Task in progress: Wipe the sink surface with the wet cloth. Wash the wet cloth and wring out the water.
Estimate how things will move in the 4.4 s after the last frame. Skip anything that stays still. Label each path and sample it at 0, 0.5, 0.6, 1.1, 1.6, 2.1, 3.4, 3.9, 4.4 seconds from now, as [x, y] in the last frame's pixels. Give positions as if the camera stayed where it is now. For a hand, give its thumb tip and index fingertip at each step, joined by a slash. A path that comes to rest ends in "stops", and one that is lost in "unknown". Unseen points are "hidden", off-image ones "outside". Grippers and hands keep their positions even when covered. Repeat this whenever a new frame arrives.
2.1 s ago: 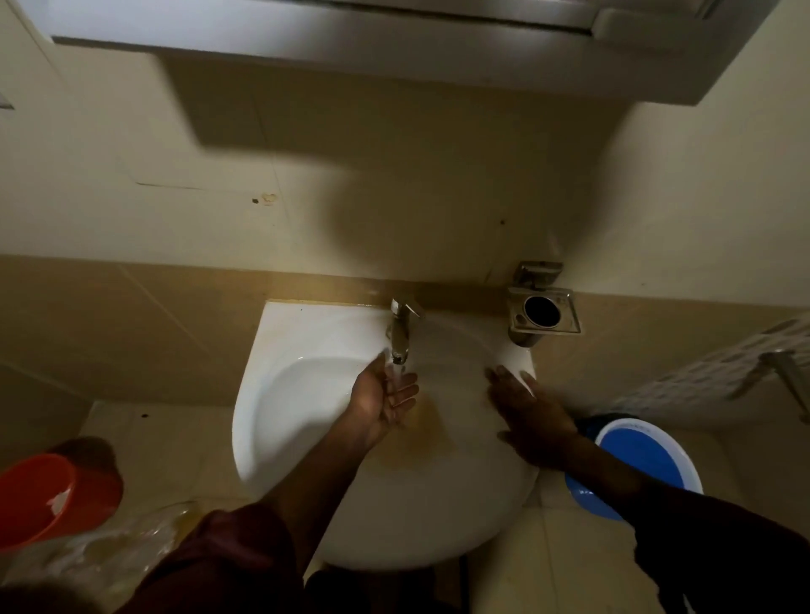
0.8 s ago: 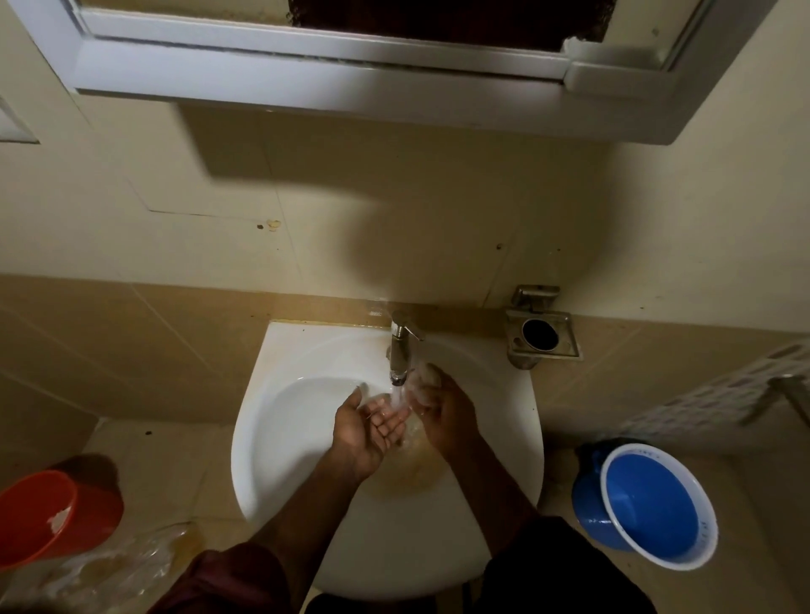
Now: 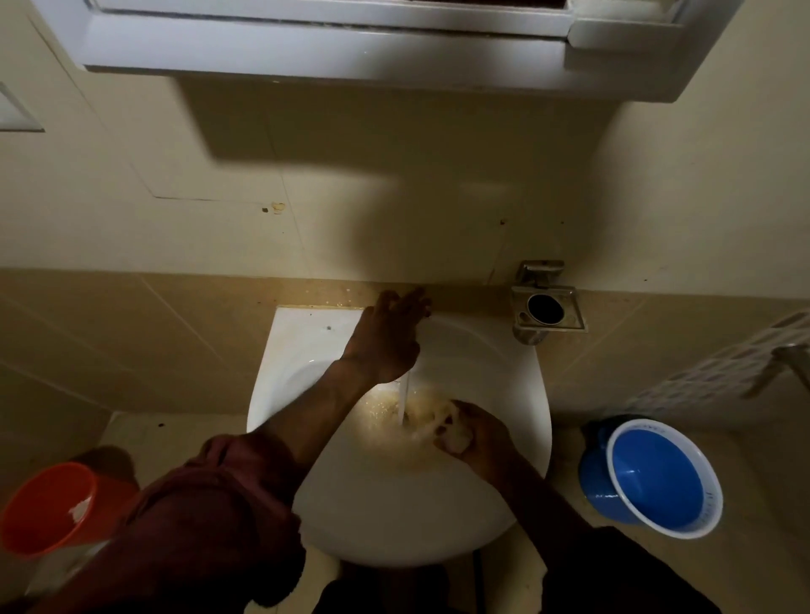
thin white cloth: [454, 432] [443, 379] [444, 374] [429, 366] [425, 366] [422, 369] [424, 371] [419, 371] [401, 379]
left hand: [410, 339]/[424, 309] [398, 323]/[416, 321] [396, 320]/[416, 316] [395, 319]/[416, 315] [395, 319]/[417, 315] [393, 323]/[417, 316] [399, 320]/[418, 316] [420, 324]/[427, 311] [431, 309]/[435, 302]
right hand: [456, 410]/[444, 405] [438, 376]/[436, 369] [435, 370]/[440, 363] [439, 347]/[429, 358] [439, 346]/[412, 349] [418, 354]/[416, 357] [425, 363]/[420, 361] [420, 357]/[409, 354] [389, 378]/[387, 377]

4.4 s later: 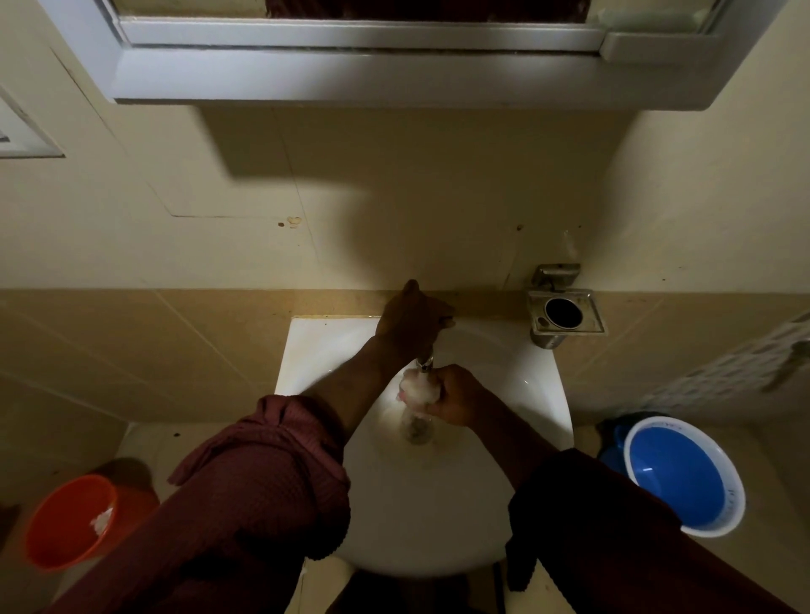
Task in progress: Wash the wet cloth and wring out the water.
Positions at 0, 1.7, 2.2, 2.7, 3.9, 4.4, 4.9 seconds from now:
left hand: [448, 317]/[452, 309] [427, 332]/[438, 330] [422, 331]/[439, 330] [427, 328]/[444, 325] [360, 363]/[369, 353] [407, 384]/[421, 388] [393, 376]/[414, 383]
right hand: [409, 388]/[405, 386] [471, 478]/[476, 441] unknown

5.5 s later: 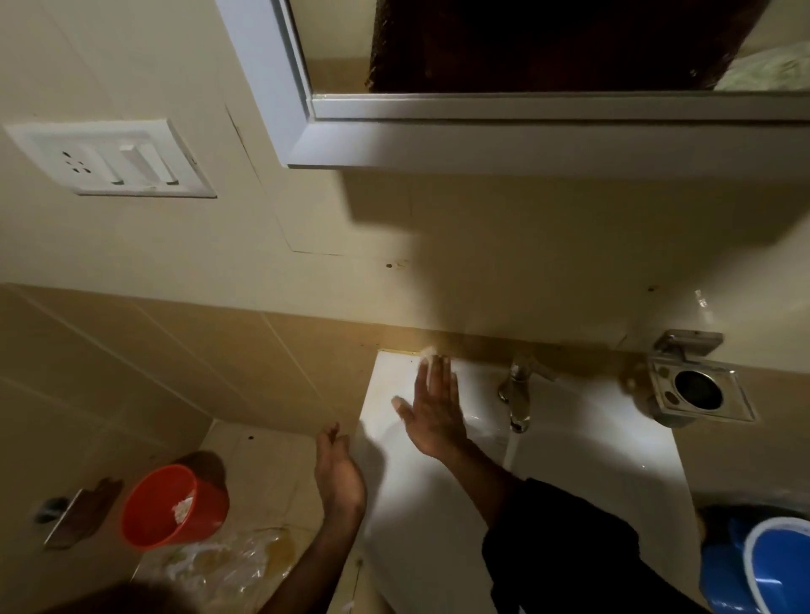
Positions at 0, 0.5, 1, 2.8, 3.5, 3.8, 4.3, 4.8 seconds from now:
thin white cloth: [429, 356] [413, 362] hidden hidden [514, 475] [515, 459] [534, 465] [503, 464]
chrome faucet lever: [525, 370] [525, 370] [525, 370] [525, 370] [525, 370] [525, 370] [536, 369] [542, 384]
left hand: [340, 435]/[341, 426] [350, 427]/[359, 431] [475, 437]/[485, 436] [495, 404]/[512, 363] [516, 459]/[525, 458] [501, 418]/[518, 386] [508, 401]/[548, 394] [494, 464]/[496, 449]
right hand: [403, 388]/[433, 358] [389, 404]/[420, 364] [536, 448]/[526, 433] [530, 400]/[521, 394] [517, 450]/[500, 452] [516, 440]/[509, 446] [533, 469]/[522, 444] [517, 483]/[524, 461]

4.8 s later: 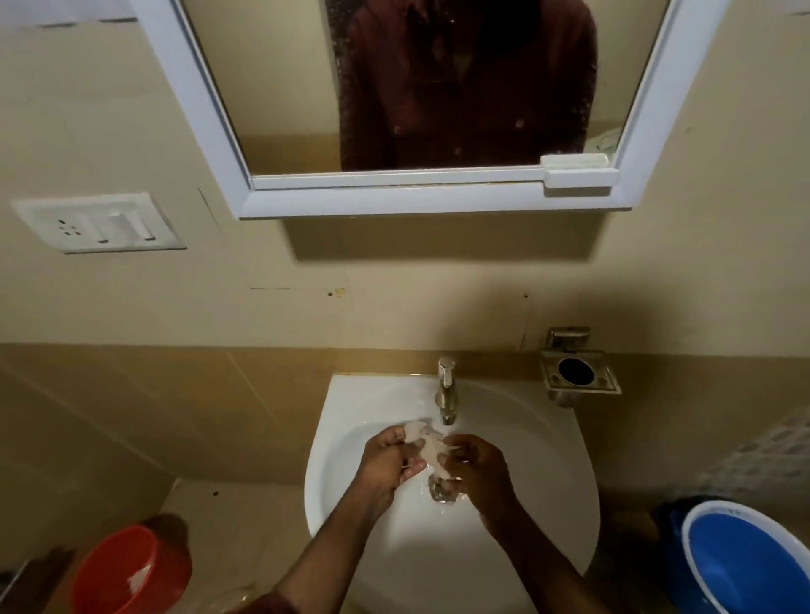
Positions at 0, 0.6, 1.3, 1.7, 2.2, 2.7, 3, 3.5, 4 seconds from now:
thin white cloth: [430, 447] [452, 429] [440, 428] [431, 427] [403, 411] [399, 420] [389, 418] [381, 407] [371, 409]
left hand: [422, 447]/[424, 435] [384, 417]/[401, 397] [351, 437]/[366, 411] [415, 421]/[415, 407] [396, 413]/[398, 407] [400, 422]/[401, 411] [388, 410]/[375, 406] [371, 388]/[378, 384] [364, 395]/[371, 392]
right hand: [442, 461]/[448, 443] [456, 400]/[449, 416] [447, 473]/[474, 490] [440, 406]/[426, 401] [425, 399]/[427, 403] [415, 382]/[414, 382] [400, 405]/[396, 395] [396, 390]/[392, 386] [408, 381]/[411, 377]

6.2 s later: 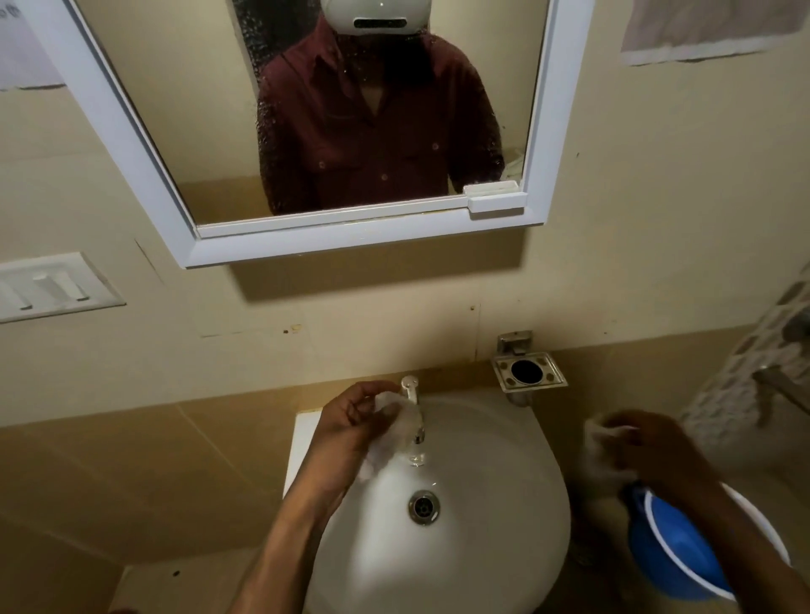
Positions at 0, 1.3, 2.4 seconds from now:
thin white cloth: [390, 432] [430, 422] [532, 387]
left hand: [399, 411]/[402, 394] [412, 401]/[414, 401] [517, 397]/[512, 360]
right hand: [582, 432]/[585, 438] [446, 441]/[451, 433] [569, 387]/[555, 376]

